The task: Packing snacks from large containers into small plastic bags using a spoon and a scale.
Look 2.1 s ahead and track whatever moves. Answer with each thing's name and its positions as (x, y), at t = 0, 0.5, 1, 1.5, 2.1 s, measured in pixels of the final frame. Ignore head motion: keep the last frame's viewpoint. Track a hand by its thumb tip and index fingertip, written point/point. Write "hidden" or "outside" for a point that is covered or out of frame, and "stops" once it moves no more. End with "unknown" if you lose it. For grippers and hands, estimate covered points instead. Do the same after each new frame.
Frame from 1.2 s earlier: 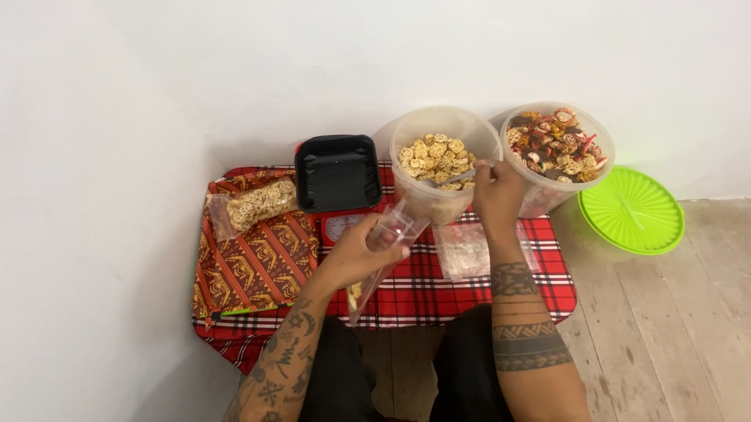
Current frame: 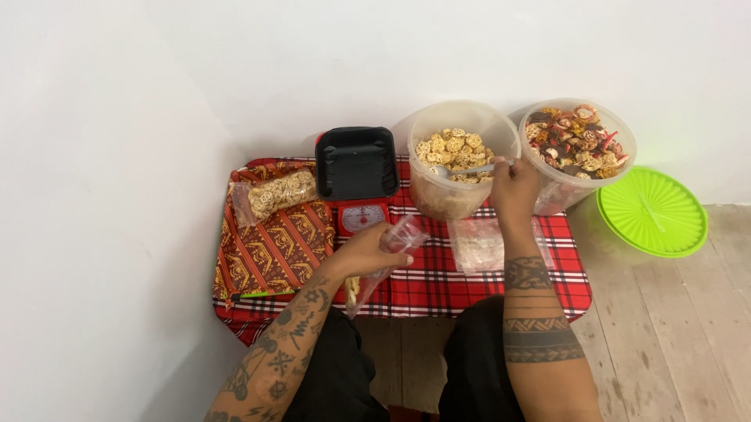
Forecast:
metal spoon: (469, 170) (482, 172) (442, 208) (414, 216) (419, 215)
clear plastic bag with a few snacks: (380, 265) (398, 250) (400, 247) (405, 240) (409, 239)
left hand: (409, 267)/(398, 241) (426, 246)/(409, 223) (428, 245)/(413, 218) (425, 255)/(415, 220) (420, 256)/(411, 220)
right hand: (499, 163)/(490, 168) (525, 162)/(511, 161) (459, 197)/(455, 193) (430, 222)/(427, 216) (427, 207)/(427, 209)

